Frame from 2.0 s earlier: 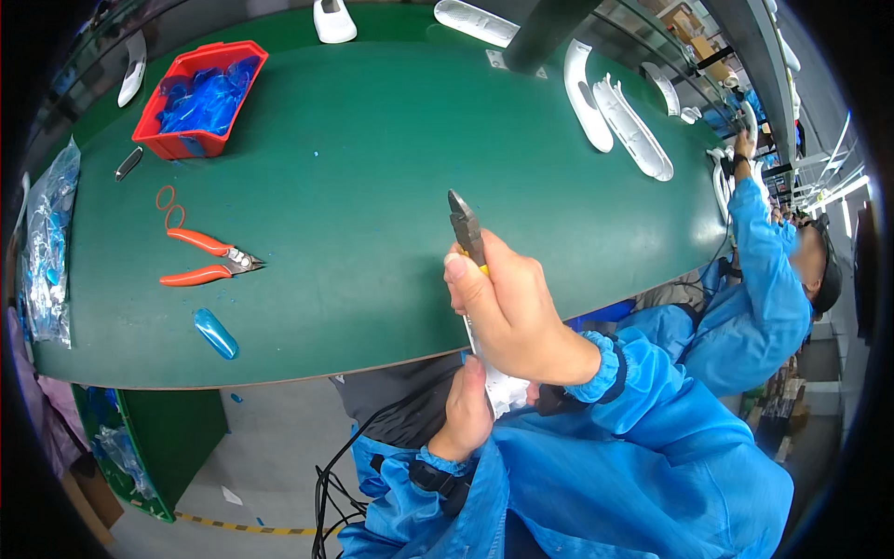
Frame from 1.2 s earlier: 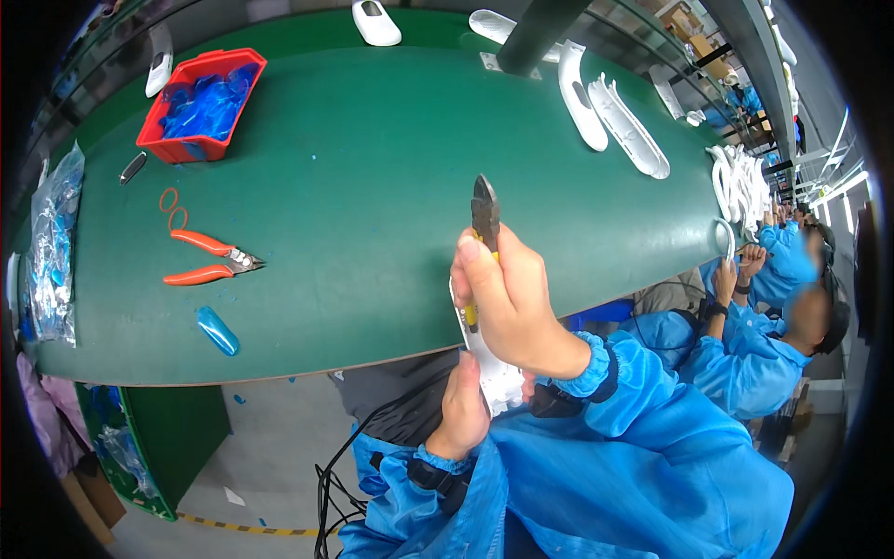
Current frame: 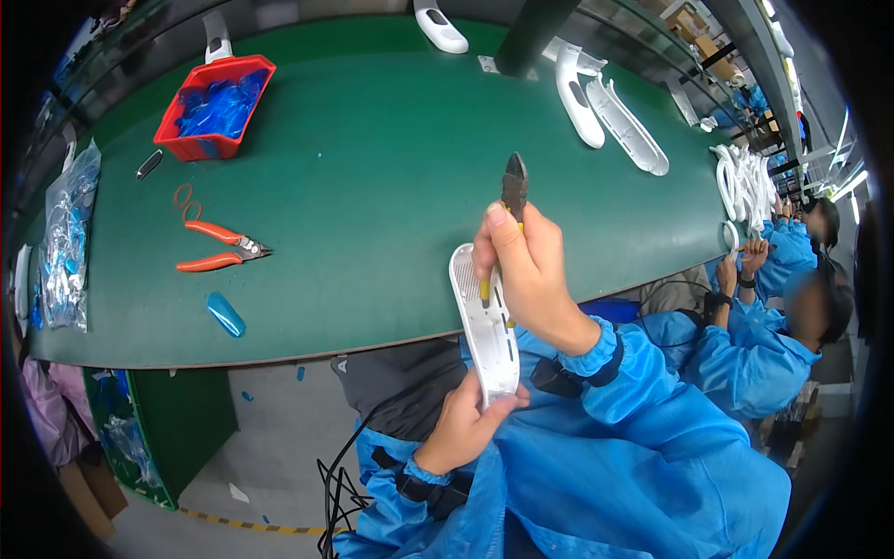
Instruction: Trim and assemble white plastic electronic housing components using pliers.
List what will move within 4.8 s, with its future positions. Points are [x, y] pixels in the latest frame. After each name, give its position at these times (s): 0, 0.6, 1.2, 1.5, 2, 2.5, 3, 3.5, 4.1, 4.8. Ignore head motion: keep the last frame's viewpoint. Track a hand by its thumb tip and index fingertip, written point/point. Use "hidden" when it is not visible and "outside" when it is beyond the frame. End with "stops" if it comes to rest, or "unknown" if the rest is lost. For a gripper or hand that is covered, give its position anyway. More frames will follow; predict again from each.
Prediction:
yellow-handled cutting pliers: [513, 214] [498, 243] [488, 231] [500, 237] [476, 232] [526, 217] [433, 23] [450, 0] outside [471, 204]
white plastic housing shell: [485, 324] [463, 290] [467, 291] [468, 285] [469, 291] [469, 282] [375, 41] [425, 10] [495, 14] [495, 14]
white plastic housing shell: [218, 49] [218, 49] [218, 49] [218, 49] [218, 49] [218, 49] [218, 49] [218, 49] [374, 4] [476, 327]
left hand: [506, 386]/[507, 360] [487, 347]/[495, 344] [491, 351]/[497, 344] [490, 347]/[497, 339] [490, 353]/[499, 343] [486, 344]/[498, 341] [389, 317]/[349, 264] [349, 293]/[340, 271] [330, 289]/[320, 263] [431, 334]/[513, 331]
right hand: [497, 207]/[487, 235] [483, 242]/[477, 272] [473, 237]/[467, 259] [482, 233]/[475, 266] [455, 234]/[452, 261] [485, 231]/[485, 234] [432, 45]/[439, 26] [438, 17]/[453, 7] outside [452, 224]/[463, 208]

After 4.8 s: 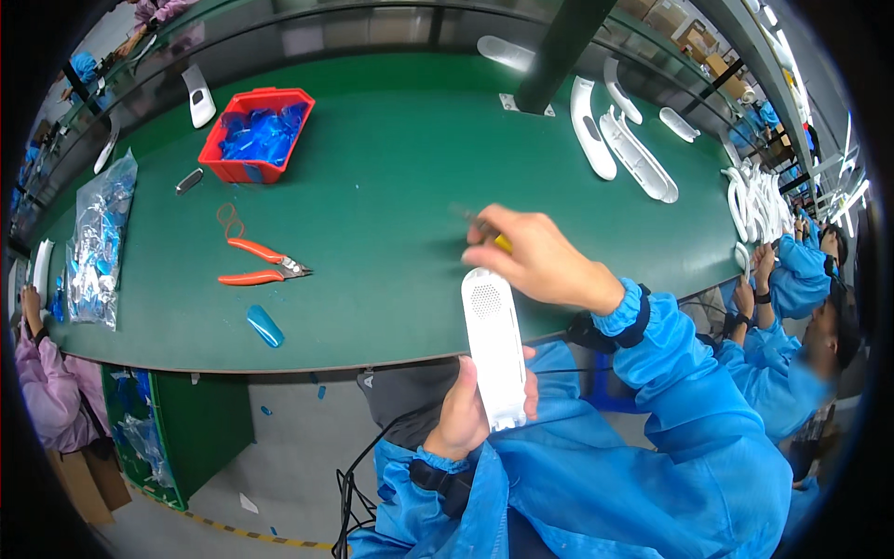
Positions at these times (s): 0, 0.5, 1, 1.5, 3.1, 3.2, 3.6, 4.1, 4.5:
yellow-handled cutting pliers: [492, 235] [504, 252] [488, 254] [511, 245] [505, 233] [506, 232] [515, 267] [503, 273] [490, 266]
white plastic housing shell: [494, 347] [498, 350] [496, 355] [497, 343] [497, 344] [498, 342] [485, 311] stops
left hand: [454, 351]/[529, 350] [468, 356]/[524, 356] [469, 358]/[529, 365] [472, 355]/[529, 360] [512, 393]/[516, 369] [512, 395]/[514, 372] [505, 367]/[508, 361] stops
right hand: [475, 253]/[484, 238] [490, 250]/[482, 269] [475, 253]/[472, 273] [497, 240]/[494, 265] [490, 224]/[482, 251] [492, 221]/[484, 249] [499, 268]/[493, 289] [486, 276]/[482, 287] [473, 265]/[473, 280]

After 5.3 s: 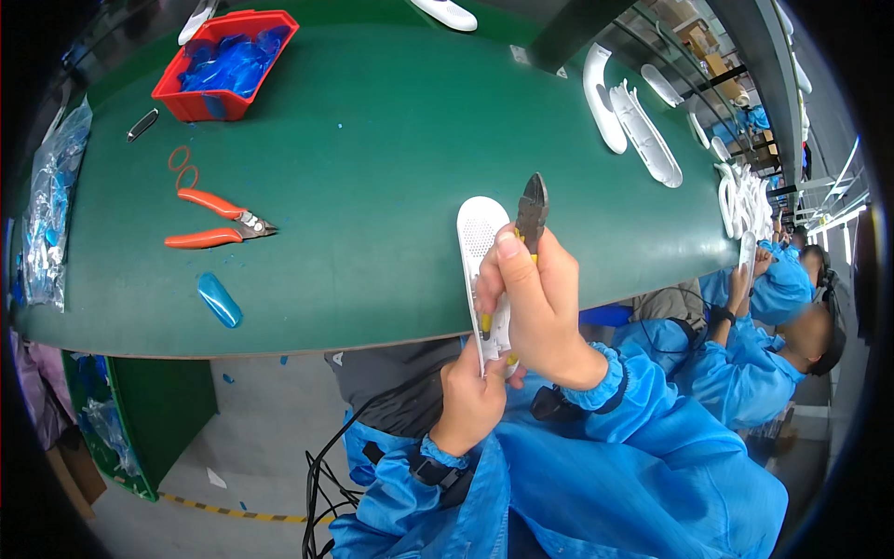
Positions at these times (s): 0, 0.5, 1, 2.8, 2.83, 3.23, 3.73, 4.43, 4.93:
yellow-handled cutting pliers: [528, 238] [524, 232] [578, 233] hidden hidden hidden outside [576, 169] [538, 226]
white plastic housing shell: [483, 285] [486, 286] [485, 283] outside outside [668, 76] stops
white plastic housing shell: [196, 24] [196, 24] [196, 24] [196, 24] [196, 24] outside hidden [497, 324] [498, 324]
left hand: [503, 351]/[507, 327] [505, 350]/[507, 332] [507, 348]/[511, 339] [419, 269]/[410, 234] [418, 272]/[411, 238] [407, 273]/[403, 249] [388, 265]/[366, 224] [469, 336]/[525, 332] [471, 334]/[522, 333]
right hand: [506, 238]/[494, 249] [500, 233]/[492, 244] [551, 229]/[550, 241] outside outside [355, 17]/outside outside [581, 166]/[537, 167] [524, 222]/[508, 239]

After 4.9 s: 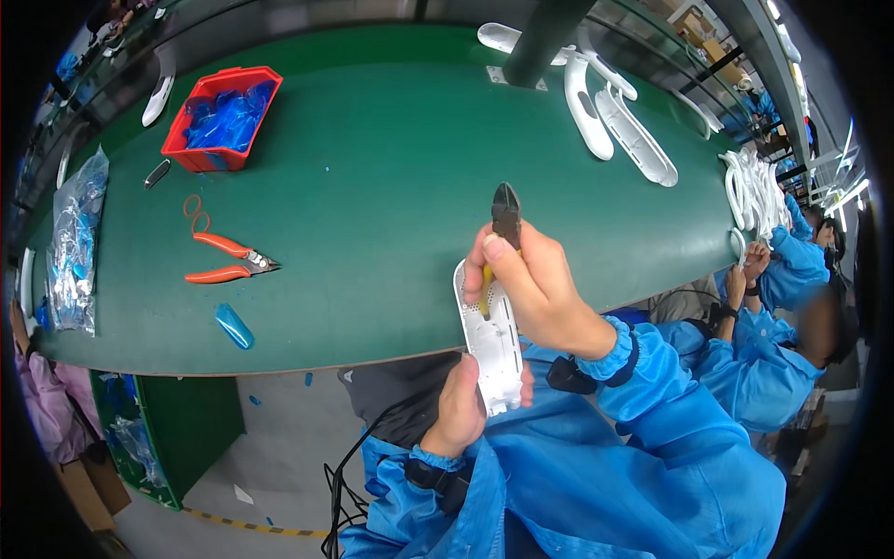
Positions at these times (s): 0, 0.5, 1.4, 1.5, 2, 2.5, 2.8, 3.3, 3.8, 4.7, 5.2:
yellow-handled cutting pliers: [504, 246] [507, 237] [518, 219] [517, 222] [507, 238] [510, 223] [520, 221] [512, 252] [505, 262] [502, 251] [504, 243]
white plastic housing shell: [490, 340] [489, 338] [487, 332] [487, 330] [487, 333] [489, 334] [482, 322] [476, 299] stops
left hand: [460, 350]/[514, 346] [464, 351]/[519, 350] [464, 353]/[523, 356] [466, 352]/[525, 356] [470, 355]/[527, 362] [509, 396]/[513, 369] [497, 381]/[502, 370] [500, 359]/[505, 355] stops
right hand: [488, 244]/[479, 261] [492, 236]/[478, 267] [493, 222]/[484, 246] [502, 219]/[495, 249] [487, 238]/[489, 258] [492, 216]/[486, 244] [503, 215]/[495, 243] [496, 254]/[488, 277] [487, 263]/[482, 282] [480, 252]/[474, 271] [483, 245]/[480, 260]

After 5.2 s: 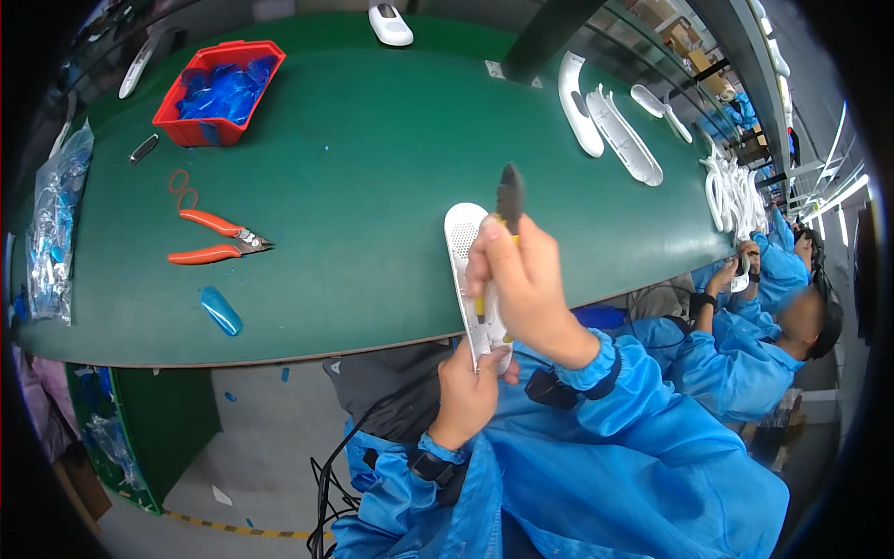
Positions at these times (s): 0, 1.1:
yellow-handled cutting pliers: [508, 226] [523, 91]
white plastic housing shell: [475, 288] [470, 67]
left hand: [497, 345]/[503, 339] [379, 283]/[362, 246]
right hand: [489, 227]/[483, 243] [456, 56]/[451, 62]

